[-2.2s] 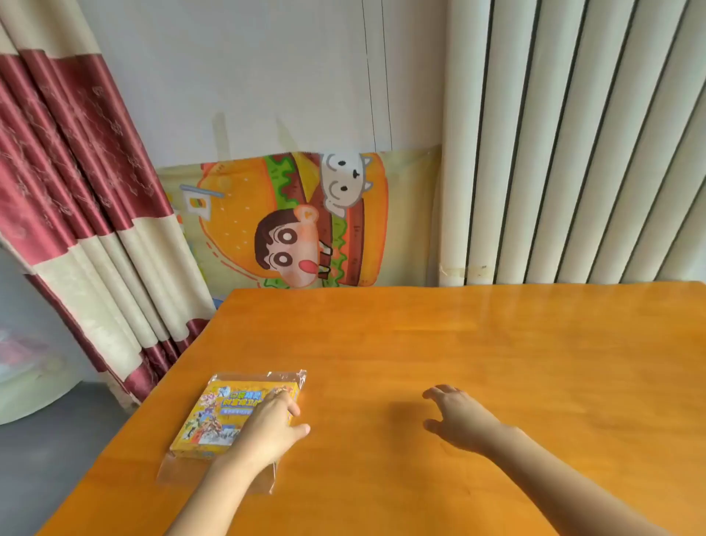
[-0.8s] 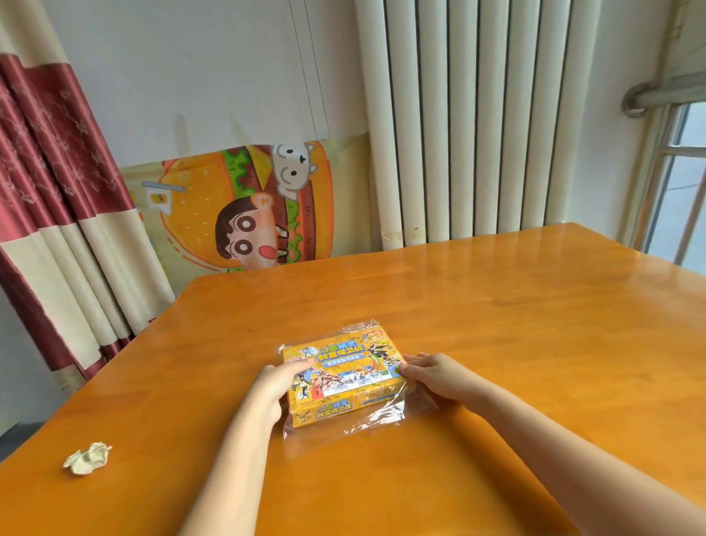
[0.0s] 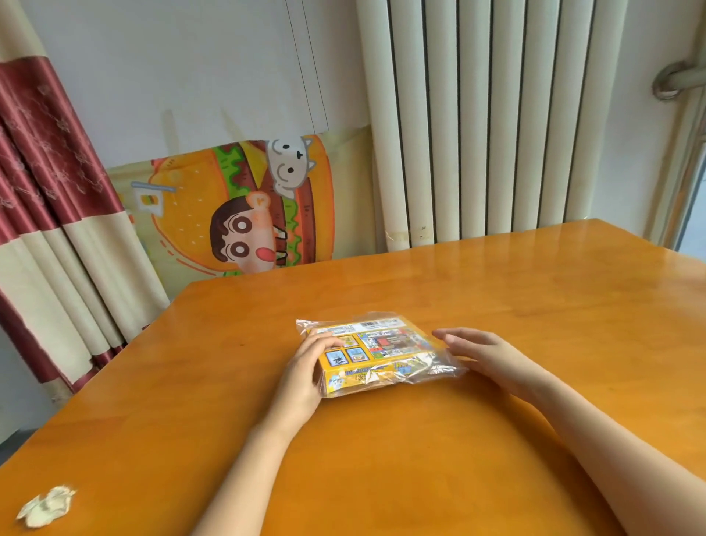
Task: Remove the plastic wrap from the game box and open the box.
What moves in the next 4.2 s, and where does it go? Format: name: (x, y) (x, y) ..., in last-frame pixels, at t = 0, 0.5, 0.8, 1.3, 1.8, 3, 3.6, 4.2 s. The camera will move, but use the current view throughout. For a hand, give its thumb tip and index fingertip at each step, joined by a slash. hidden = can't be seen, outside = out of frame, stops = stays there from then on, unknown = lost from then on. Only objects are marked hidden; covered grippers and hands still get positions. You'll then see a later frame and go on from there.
yellow game box: (373, 354) (372, 353) (375, 356) (393, 364) (405, 374) (405, 343) (572, 268) (597, 252)
clear plastic wrapper bag: (381, 354) (372, 358) (377, 357) (430, 360) (423, 377) (427, 346) (391, 316) (581, 381)
left hand: (336, 375)/(349, 346) (372, 343)/(360, 336) (380, 345)/(366, 329) (401, 363)/(389, 338) (353, 352)/(347, 384) (333, 327)/(337, 332) (319, 323)/(325, 328) (499, 246)/(499, 261)
right hand: (442, 344)/(430, 337) (417, 376)/(408, 354) (403, 365)/(401, 371) (537, 383)/(557, 385) (487, 350)/(477, 379) (483, 303)/(447, 338) (619, 282)/(614, 269) (645, 274)/(648, 266)

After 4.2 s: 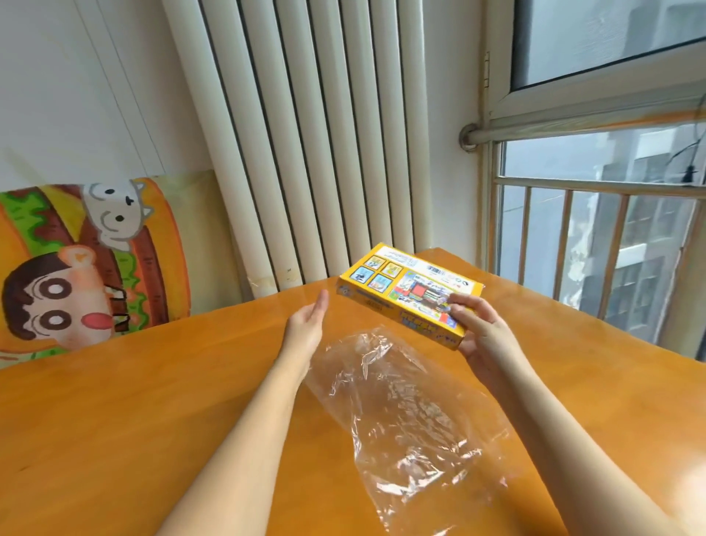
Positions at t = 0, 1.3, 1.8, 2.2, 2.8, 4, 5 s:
yellow game box: (410, 293) (325, 354) (282, 343) (287, 350) (295, 352) (280, 356) (300, 349)
clear plastic wrapper bag: (410, 425) (517, 331) (480, 340) stops
left hand: (330, 294)/(335, 308) (305, 368)/(309, 358) (272, 369)/(282, 347) (275, 374)/(287, 352) (284, 382)/(294, 352) (267, 371)/(283, 349) (288, 373)/(297, 348)
right hand: (448, 309)/(448, 302) (439, 332)/(446, 314) (339, 355)/(339, 345) (339, 363)/(346, 328) (344, 366)/(350, 327) (358, 368)/(344, 364) (343, 362)/(347, 350)

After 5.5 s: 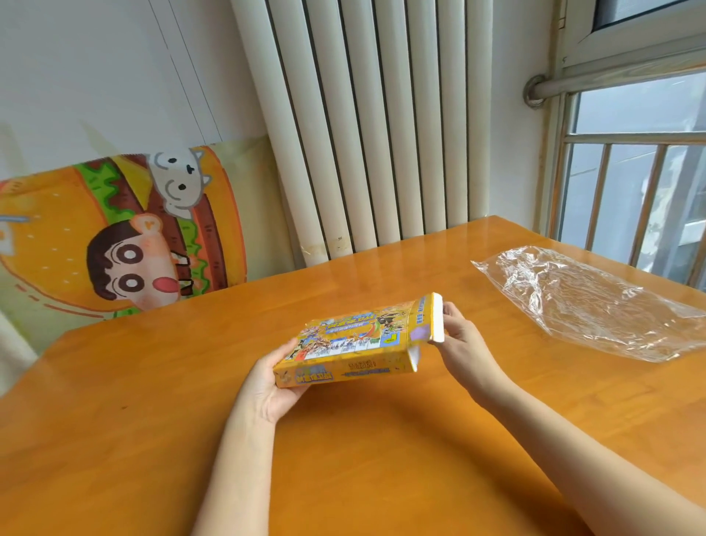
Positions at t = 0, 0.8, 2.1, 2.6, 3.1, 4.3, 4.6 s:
yellow game box: (355, 345) (367, 345) (308, 387) (328, 376) (319, 368) (279, 378) (254, 390)
clear plastic tray: hidden hidden hidden hidden hidden (402, 370) (387, 376)
left hand: (296, 334)/(312, 341) (310, 345)/(320, 350) (256, 369)/(237, 381) (271, 373)/(278, 396) (261, 355)/(270, 380) (216, 362)/(209, 386) (189, 373)/(191, 404)
right hand: (411, 337)/(406, 330) (423, 352)/(416, 332) (363, 380)/(345, 367) (374, 375)/(370, 354) (379, 364)/(376, 360) (397, 359)/(390, 358) (394, 372)/(391, 354)

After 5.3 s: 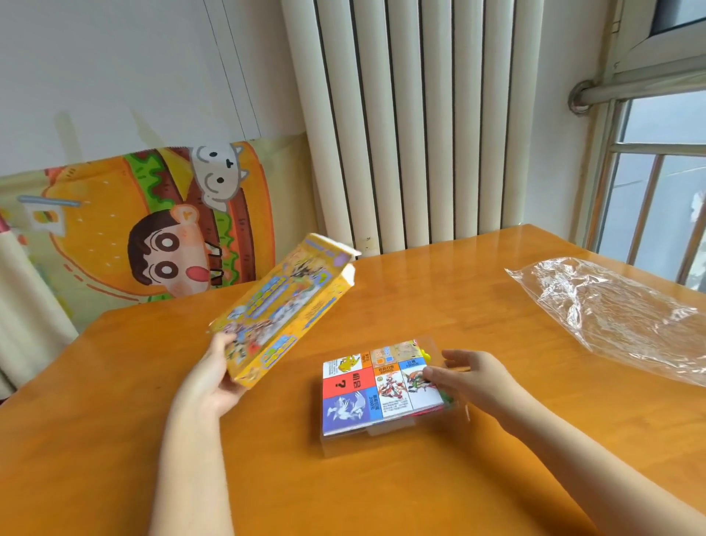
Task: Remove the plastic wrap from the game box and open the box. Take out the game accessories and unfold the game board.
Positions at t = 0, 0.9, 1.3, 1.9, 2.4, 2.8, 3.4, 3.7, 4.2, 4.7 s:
yellow game box: (285, 309) (563, 246) (615, 294) (632, 320) stops
clear plastic tray: (392, 400) (407, 413) stops
folded colorful game board: (378, 386) (376, 388) (376, 388) (376, 388) (386, 389) (386, 384) (388, 325) (382, 342) (340, 308) (357, 258)
left hand: (233, 333)/(244, 331) (553, 375)/(535, 354) (548, 392)/(522, 359) (532, 358)/(524, 337) (399, 403)/(351, 366) (376, 393)/(353, 368) (361, 335)/(343, 312) (311, 306)/(334, 311) (280, 287)/(285, 272) (312, 273)/(314, 259)
right hand: (421, 371)/(441, 349) (647, 257)/(639, 250) (705, 300)/(700, 302) (629, 287)/(618, 287) (456, 387)/(420, 344) (427, 374)/(402, 343) (425, 280)/(412, 280) (418, 278)/(403, 275) (423, 256)/(407, 280) (397, 249)/(395, 250)

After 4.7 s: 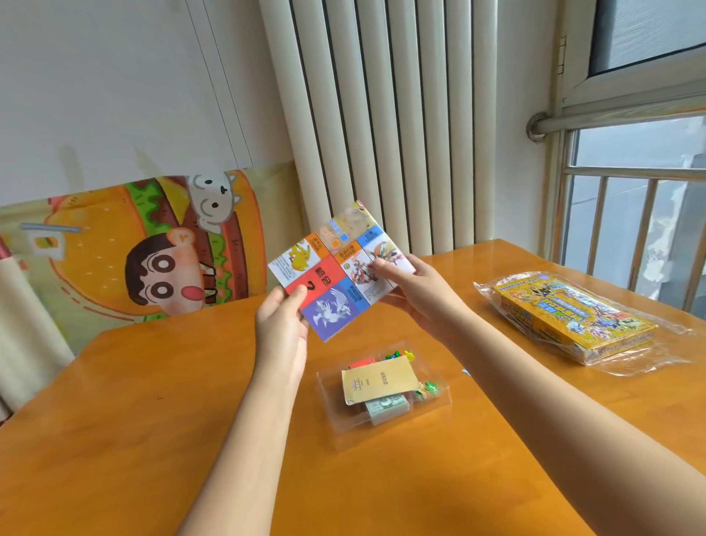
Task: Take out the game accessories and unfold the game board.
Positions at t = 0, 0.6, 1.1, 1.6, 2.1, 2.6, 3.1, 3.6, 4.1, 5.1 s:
clear plastic tray: (382, 396) (382, 396) (377, 398) (377, 401) (406, 416) (406, 416) (406, 416) (393, 419) (400, 423) (411, 426)
folded colorful game board: (340, 271) (318, 336) (281, 380) (207, 477) (197, 484) stops
tan instruction booklet: (379, 380) (379, 380) (360, 393) (371, 392) (331, 379) (298, 368) (286, 396) stops
red card deck: (362, 364) (362, 364) (364, 368) (365, 371) (392, 397) (392, 397) (392, 397) (401, 395) (401, 398) (404, 406)
stack of green play money: (387, 407) (387, 407) (383, 411) (387, 417) (418, 432) stops
left hand: (302, 285)/(305, 273) (296, 338)/(294, 333) (251, 381)/(251, 378) (184, 462)/(183, 443) (328, 384)/(336, 399) (293, 376)/(294, 363) (300, 372)/(290, 350) (350, 399)/(352, 374) (356, 402)/(353, 376) (362, 408)/(349, 379)
right hand: (373, 263)/(372, 264) (384, 321)/(383, 323) (366, 398)/(361, 371) (385, 403)/(387, 370) (425, 367)/(407, 363) (401, 364)/(388, 336) (375, 384)/(392, 377) (358, 406)/(394, 369) (380, 399)/(404, 389) (374, 399)/(392, 383)

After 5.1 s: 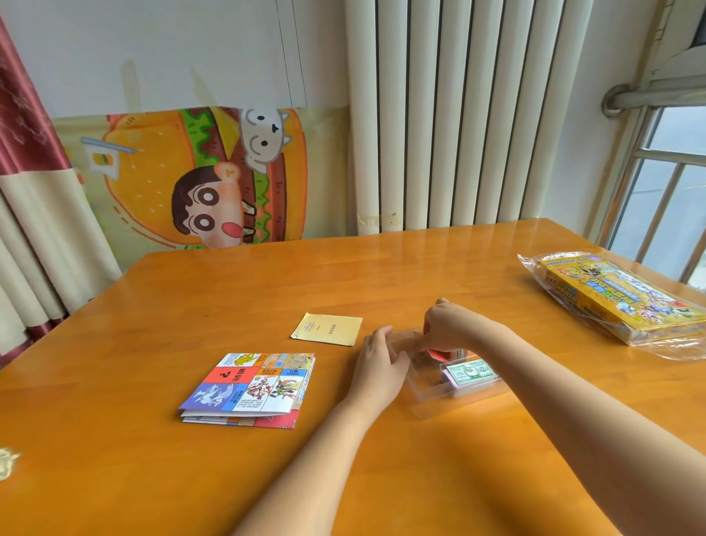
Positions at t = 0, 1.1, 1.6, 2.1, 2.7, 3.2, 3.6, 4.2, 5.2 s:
clear plastic tray: (450, 370) (446, 368) (446, 368) (446, 368) (467, 373) (469, 376) (470, 378) (469, 382) (458, 382)
red card deck: (443, 353) (400, 328) (390, 291) (415, 312) stops
stack of green play money: (471, 374) (471, 374) (471, 374) (471, 374) (478, 382) (479, 385) (476, 390) (476, 391) (462, 392)
left hand: (402, 349)/(390, 322) (387, 317)/(400, 327) (377, 295)/(383, 292) (401, 309)/(404, 308) (416, 357)/(420, 329) (407, 363)/(417, 334) (404, 364)/(419, 335) (402, 367)/(416, 337) (392, 364)/(408, 336)
right hand: (413, 343)/(430, 333) (413, 327)/(387, 327) (464, 339)/(448, 343) (471, 369)/(446, 367) (477, 372)/(441, 387) (481, 363)/(437, 385) (474, 374)/(458, 389) (475, 373)/(441, 394) (477, 376)/(422, 386)

